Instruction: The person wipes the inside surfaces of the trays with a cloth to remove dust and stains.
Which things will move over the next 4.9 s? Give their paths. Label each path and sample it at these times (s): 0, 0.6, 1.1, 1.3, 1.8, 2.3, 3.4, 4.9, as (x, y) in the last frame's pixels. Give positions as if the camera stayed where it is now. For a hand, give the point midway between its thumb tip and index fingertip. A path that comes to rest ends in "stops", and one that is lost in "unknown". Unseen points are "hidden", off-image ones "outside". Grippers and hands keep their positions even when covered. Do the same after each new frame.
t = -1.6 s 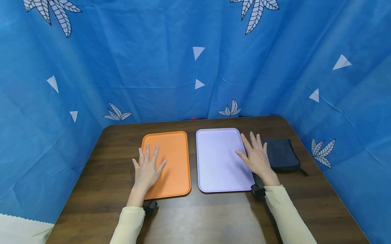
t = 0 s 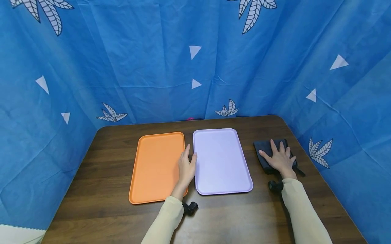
lavender plastic tray: (221, 159) (221, 159) (224, 160) (224, 161) (225, 167) (227, 168) (220, 151) (221, 149)
dark gray cloth: (275, 155) (274, 155) (270, 154) (269, 154) (268, 155) (268, 155) (273, 132) (227, 122)
left hand: (191, 150) (197, 153) (197, 156) (197, 156) (197, 157) (202, 159) (191, 146) (192, 145)
right hand: (267, 146) (269, 146) (268, 146) (267, 147) (266, 148) (266, 148) (277, 121) (228, 110)

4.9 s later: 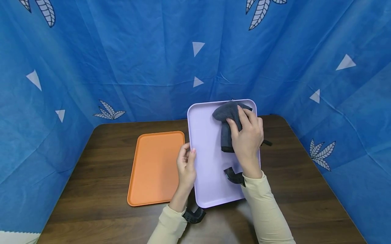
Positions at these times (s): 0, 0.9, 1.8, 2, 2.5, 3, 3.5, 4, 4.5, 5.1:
dark gray cloth: (233, 125) (209, 130) (225, 129) (234, 129) (236, 130) (230, 132) (215, 137) (207, 140) (209, 140) (218, 139)
right hand: (233, 112) (207, 117) (224, 117) (234, 117) (238, 118) (232, 121) (214, 125) (204, 129) (206, 128) (216, 128)

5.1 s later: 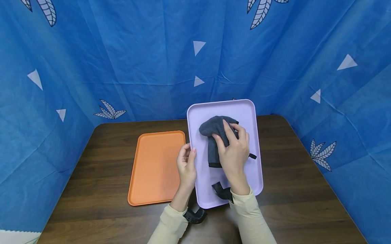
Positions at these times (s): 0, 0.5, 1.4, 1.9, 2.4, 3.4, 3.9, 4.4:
dark gray cloth: (220, 139) (235, 137) (236, 138) (226, 142) (211, 145) (210, 147) (222, 146) (237, 144)
right hand: (218, 127) (235, 126) (237, 127) (226, 131) (210, 133) (208, 135) (222, 134) (238, 133)

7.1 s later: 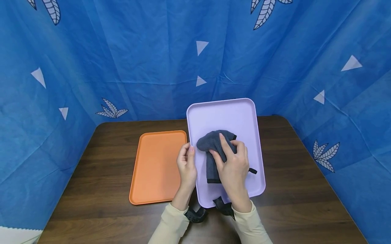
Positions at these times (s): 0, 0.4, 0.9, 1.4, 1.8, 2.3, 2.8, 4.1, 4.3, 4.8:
dark gray cloth: (218, 153) (228, 152) (241, 151) (237, 152) (228, 155) (213, 161) (213, 161) (240, 156) (240, 156) (235, 159)
right hand: (215, 143) (228, 141) (242, 140) (238, 142) (227, 145) (210, 152) (209, 153) (239, 146) (240, 146) (235, 148)

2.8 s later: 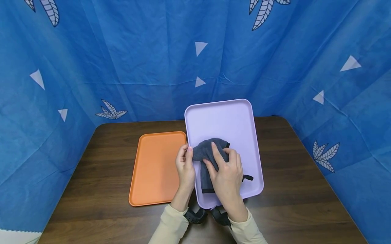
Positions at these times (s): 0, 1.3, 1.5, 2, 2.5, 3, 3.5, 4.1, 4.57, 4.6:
lavender plastic tray: (224, 152) (220, 151) (220, 151) (220, 152) (218, 150) (216, 149) (216, 149) (212, 148) (208, 147) (208, 147)
dark gray cloth: (212, 162) (239, 157) (239, 157) (234, 160) (217, 165) (207, 168) (208, 168) (215, 165) (230, 160) (230, 160)
left hand: (191, 147) (188, 146) (189, 146) (189, 146) (186, 146) (184, 145) (184, 145) (180, 145) (177, 144) (177, 144)
right hand: (208, 153) (238, 146) (239, 147) (234, 149) (214, 155) (202, 160) (203, 160) (211, 155) (227, 149) (228, 149)

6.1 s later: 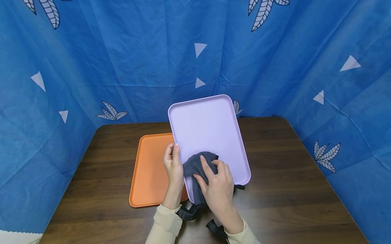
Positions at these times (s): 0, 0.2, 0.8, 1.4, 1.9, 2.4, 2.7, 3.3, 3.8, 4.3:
dark gray cloth: (203, 176) (203, 175) (205, 175) (220, 171) (232, 169) (228, 172) (220, 176) (206, 187) (207, 186) (218, 181)
right hand: (197, 167) (197, 168) (199, 168) (217, 162) (231, 160) (226, 162) (216, 167) (199, 180) (201, 179) (213, 173)

